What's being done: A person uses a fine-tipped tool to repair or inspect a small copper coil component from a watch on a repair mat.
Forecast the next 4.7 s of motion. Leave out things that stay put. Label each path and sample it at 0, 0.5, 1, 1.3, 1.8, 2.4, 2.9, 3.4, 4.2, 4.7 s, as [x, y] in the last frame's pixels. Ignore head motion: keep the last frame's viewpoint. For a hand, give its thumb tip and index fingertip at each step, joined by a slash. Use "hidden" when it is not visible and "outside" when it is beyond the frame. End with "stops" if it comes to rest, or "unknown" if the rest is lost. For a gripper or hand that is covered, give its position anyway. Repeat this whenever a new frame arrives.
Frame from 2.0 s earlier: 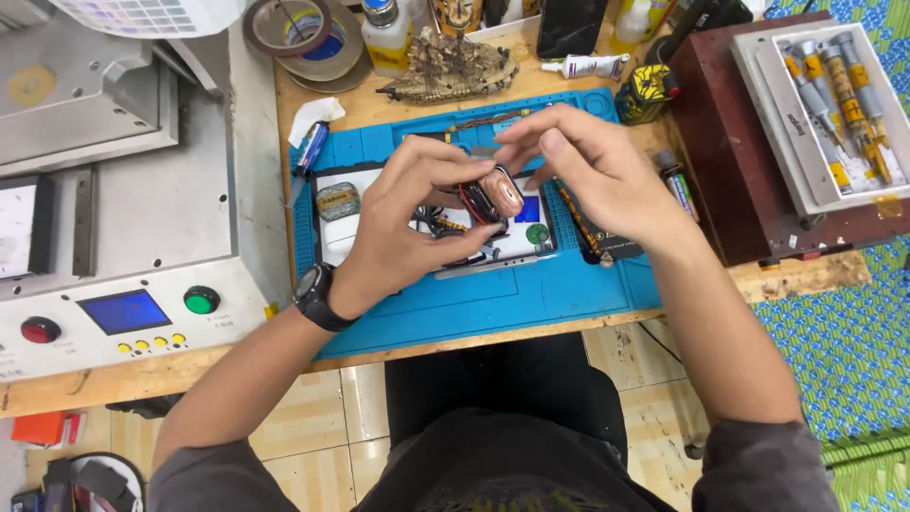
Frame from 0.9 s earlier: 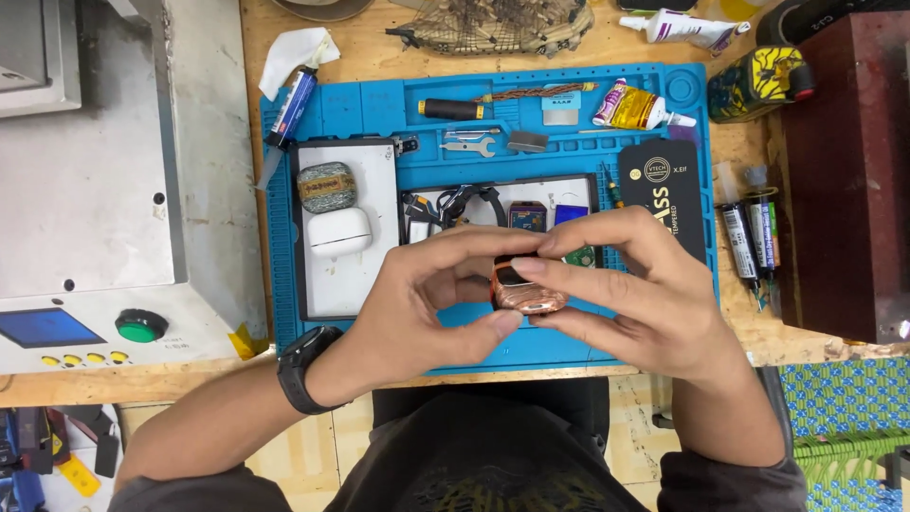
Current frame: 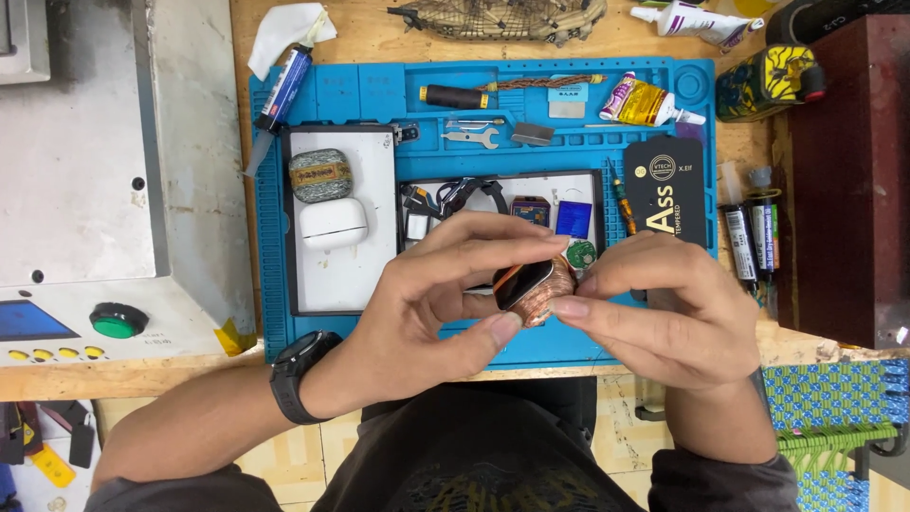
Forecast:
copper-wrapped watch assembly: [535, 289] [530, 290] [523, 281] [524, 283] [519, 276] [515, 273] [518, 276] [514, 270] [512, 276] [514, 278]
left hand: [520, 317]/[550, 247] [533, 324]/[552, 256] [523, 313]/[538, 247] [531, 313]/[543, 251] [525, 306]/[537, 246] [522, 305]/[531, 241] [525, 306]/[535, 245] [521, 295]/[528, 237] [520, 301]/[526, 241] [521, 305]/[529, 243]
right hand: [561, 305]/[569, 296] [565, 299]/[577, 281] [561, 302]/[564, 295] [565, 290]/[564, 291] [547, 310]/[559, 290] [555, 287]/[553, 290] [560, 299]/[552, 292] [547, 302]/[546, 287] [550, 298]/[550, 292] [551, 295]/[553, 292]

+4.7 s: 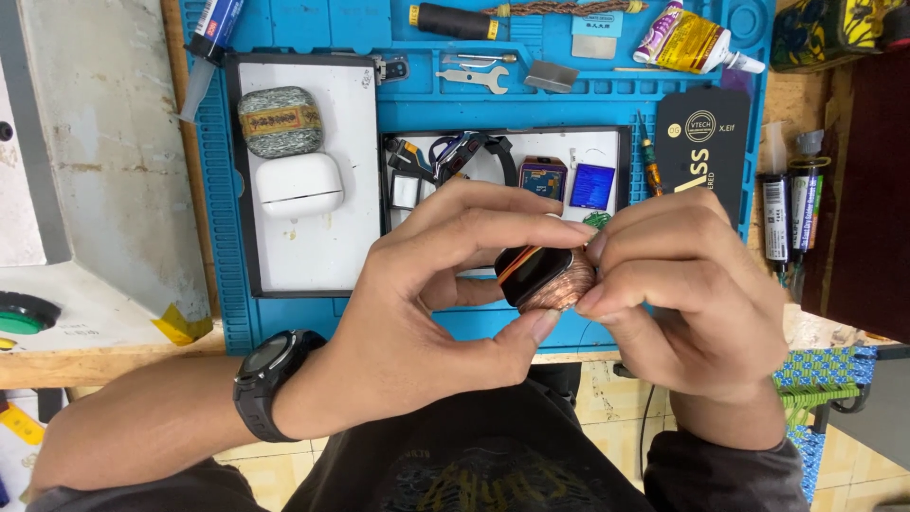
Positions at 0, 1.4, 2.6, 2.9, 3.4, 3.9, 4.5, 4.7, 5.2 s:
left hand: [554, 314]/[575, 236] [560, 312]/[571, 247] [547, 308]/[571, 253] [541, 302]/[563, 247] [551, 314]/[571, 262] [546, 314]/[571, 260] [553, 325]/[582, 243] [557, 327]/[587, 242] [557, 323]/[590, 253]
right hand: [591, 298]/[593, 294] [573, 292]/[590, 287] [574, 304]/[584, 293] [568, 305]/[580, 296] [567, 312]/[585, 309] [560, 313]/[586, 303] [569, 307]/[597, 300] [573, 305]/[606, 304] [579, 309]/[608, 311]

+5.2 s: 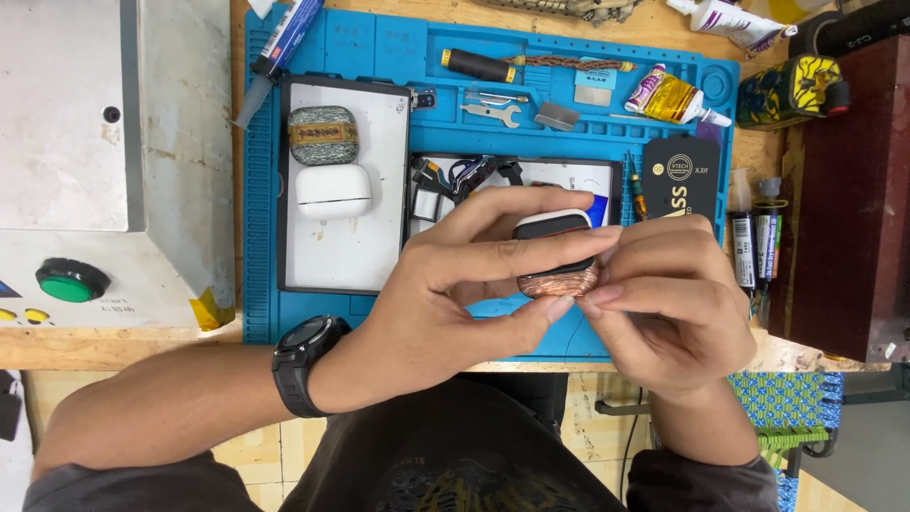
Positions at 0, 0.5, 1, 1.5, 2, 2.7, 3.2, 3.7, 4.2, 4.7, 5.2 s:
copper-wrapped watch assembly: [556, 257] [546, 249] [546, 252] [544, 250] [536, 237] [536, 253] [549, 275] [548, 274] [544, 269] [546, 272] [545, 284]
fine-tipped tool with orange patterned handle: [641, 208] [641, 208] [641, 208] [641, 208] [641, 208] [673, 260] [782, 390] [798, 323] [768, 294] [764, 288] [692, 438]
left hand: [567, 298]/[599, 234] [558, 288]/[587, 225] [558, 287]/[585, 226] [559, 287]/[586, 224] [543, 268]/[568, 204] [542, 277]/[572, 222] [551, 303]/[587, 252] [551, 302]/[584, 252] [548, 297]/[577, 249] [544, 302]/[583, 252] [552, 307]/[583, 260]
right hand: [583, 294]/[608, 294] [576, 286]/[597, 281] [579, 279]/[593, 274] [579, 279]/[593, 274] [897, 192]/[877, 192] [662, 266]/[668, 242] [777, 365]/[764, 333] [777, 268]/[740, 232] [721, 236]/[713, 223] [715, 230]/[707, 218] [650, 410]/[652, 375]

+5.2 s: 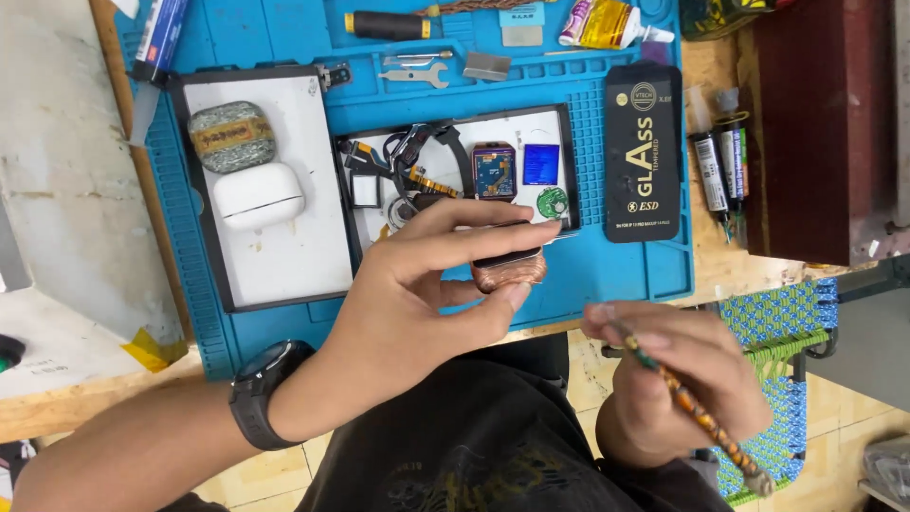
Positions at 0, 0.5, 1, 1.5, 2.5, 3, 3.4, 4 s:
copper-wrapped watch assembly: [509, 265] [506, 270] [507, 275] [501, 273] [498, 272] stops
fine-tipped tool with orange patterned handle: [688, 402] [622, 401] [621, 400] [610, 400] [603, 398] stops
left hand: [521, 287]/[545, 231] [522, 297]/[547, 236] [521, 311]/[547, 236] [517, 307]/[542, 237] [510, 300]/[540, 232] stops
right hand: [643, 374]/[640, 336] [580, 381]/[584, 348] [587, 386]/[587, 348] [571, 377]/[573, 338] [577, 366]/[572, 337] [581, 375]/[575, 329] [577, 366]/[573, 329] [571, 364]/[565, 334]

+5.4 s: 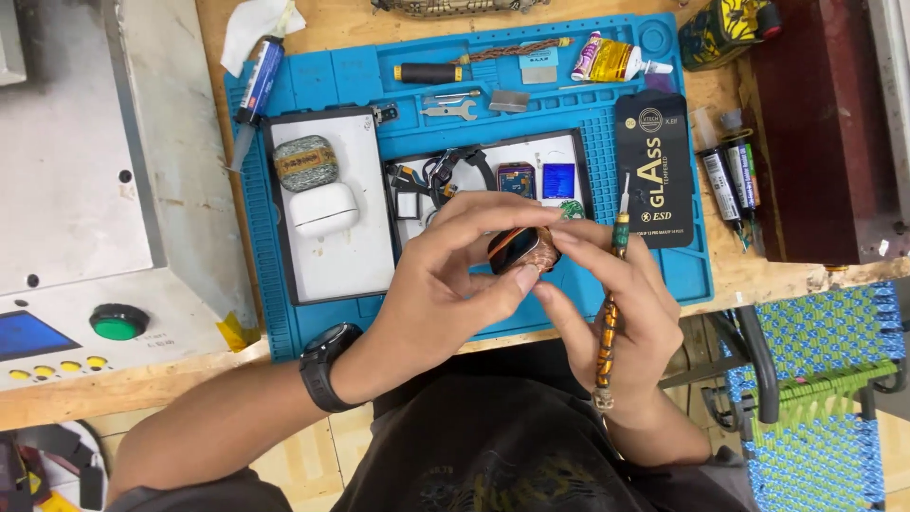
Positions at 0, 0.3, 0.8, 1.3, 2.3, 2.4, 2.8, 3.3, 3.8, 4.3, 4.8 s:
copper-wrapped watch assembly: [522, 250] [525, 242] [541, 241] [549, 246] [551, 249] [549, 250] [547, 253] [550, 252] [552, 252] [549, 251] [538, 248]
fine-tipped tool with orange patterned handle: [613, 302] [617, 298] [631, 299] [635, 301] [641, 298] [640, 300] [645, 305] [647, 310] [648, 309] [643, 315] [633, 321]
left hand: [532, 268]/[552, 218] [532, 263]/[541, 222] [542, 264]/[552, 221] [546, 269]/[558, 229] [549, 279]/[552, 239] [550, 283]/[551, 240] [546, 287]/[559, 245] [546, 287]/[556, 248] [552, 286]/[558, 250] [552, 282]/[550, 251] [541, 280]/[540, 251]
right hand: [540, 282]/[561, 239] [543, 270]/[557, 233] [559, 268]/[562, 233] [568, 269]/[567, 236] [568, 274]/[578, 245] [567, 274]/[580, 248] [570, 280]/[580, 261] [569, 284]/[584, 265] [573, 283]/[585, 258] [570, 283]/[578, 268] [567, 286]/[569, 271]

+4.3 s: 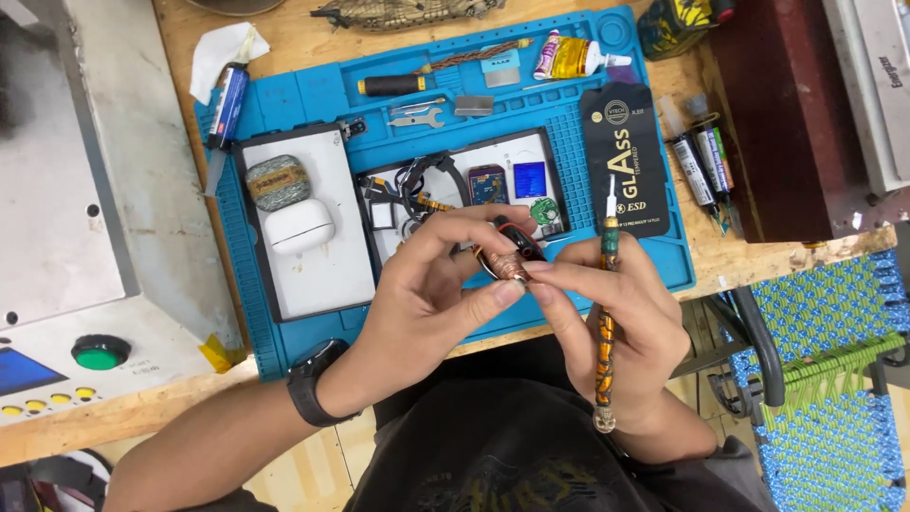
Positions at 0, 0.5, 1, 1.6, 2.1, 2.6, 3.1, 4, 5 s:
copper-wrapped watch assembly: [509, 253] [499, 251] [499, 253] [501, 253] [501, 255] [501, 256] [522, 266] [516, 282] [509, 255]
fine-tipped tool with orange patterned handle: [607, 310] [597, 317] [596, 322] [594, 324] [594, 327] [595, 323] [612, 336] [608, 353] [607, 319]
left hand: [512, 284]/[507, 254] [501, 283]/[496, 255] [503, 286]/[498, 252] [502, 285]/[497, 251] [503, 289]/[496, 252] [506, 290]/[500, 242] [487, 280]/[526, 255] [501, 301]/[523, 291] [494, 282]/[513, 263]
right hand: [535, 283]/[541, 268] [532, 287]/[533, 271] [536, 286]/[532, 271] [534, 286]/[535, 280] [532, 293]/[536, 281] [537, 291]/[536, 280] [544, 295]/[546, 293] [541, 335]/[531, 323] [521, 303]/[552, 267]

